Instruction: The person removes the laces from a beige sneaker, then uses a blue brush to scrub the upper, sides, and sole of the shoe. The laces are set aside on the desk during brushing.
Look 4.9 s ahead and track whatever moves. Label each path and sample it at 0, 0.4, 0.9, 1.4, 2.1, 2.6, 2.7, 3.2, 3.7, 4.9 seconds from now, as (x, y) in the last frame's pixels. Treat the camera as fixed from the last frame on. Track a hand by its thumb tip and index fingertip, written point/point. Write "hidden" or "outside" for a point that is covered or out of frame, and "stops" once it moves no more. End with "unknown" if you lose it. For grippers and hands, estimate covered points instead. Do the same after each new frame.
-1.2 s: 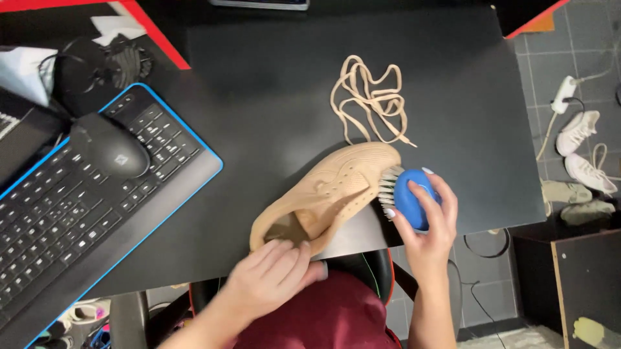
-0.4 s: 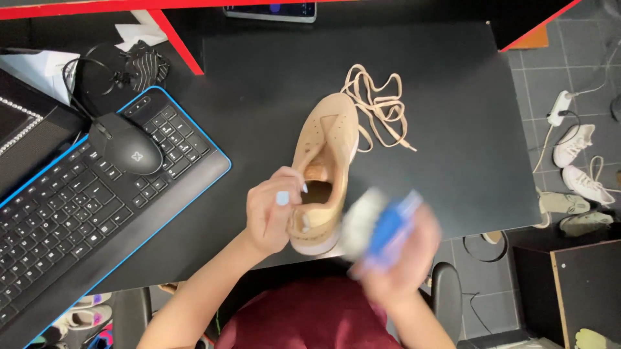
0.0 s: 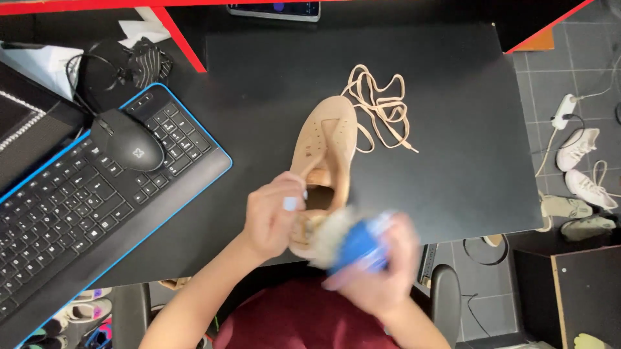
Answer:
beige sneaker: (323, 170) (320, 163) (331, 155) (343, 152) (343, 161) (348, 183) (344, 185) (322, 190) (329, 190) (302, 178)
blue scrub brush: (351, 244) (374, 240) (421, 217) (412, 240) (469, 215) (411, 219) (404, 222) (376, 241) (372, 245) (339, 199)
left hand: (288, 203)/(292, 218) (334, 214)/(333, 224) (394, 234)/(379, 220) (388, 191)/(361, 177) (373, 205)/(353, 207) (304, 218)/(323, 201) (313, 220)/(314, 213) (283, 205)/(296, 190) (317, 193)/(312, 184) (311, 179)/(326, 197)
right hand: (356, 254)/(395, 220) (362, 261)/(390, 243) (404, 230)/(429, 213) (386, 254)/(415, 257) (437, 219)/(513, 221) (392, 232)/(435, 210) (385, 235)/(421, 211) (362, 266)/(391, 196) (359, 266)/(368, 206) (332, 224)/(345, 189)

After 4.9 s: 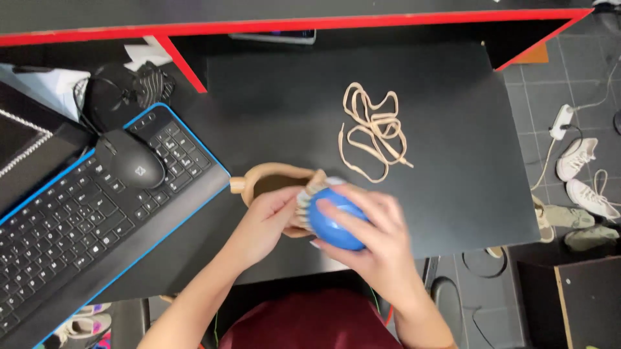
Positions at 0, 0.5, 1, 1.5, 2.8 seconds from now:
beige sneaker: (296, 194) (319, 207) (320, 208) (326, 208) (321, 210)
blue scrub brush: (332, 215) (372, 241) (399, 219) (437, 226) (434, 192)
left hand: (305, 195)/(321, 212) (308, 195)/(323, 209) (303, 193)/(322, 204) (302, 197)/(317, 203) (279, 230)/(271, 177)
right hand: (326, 240)/(337, 206) (356, 255)/(353, 228) (381, 241)/(389, 206) (415, 245)/(421, 210) (418, 205)/(438, 169)

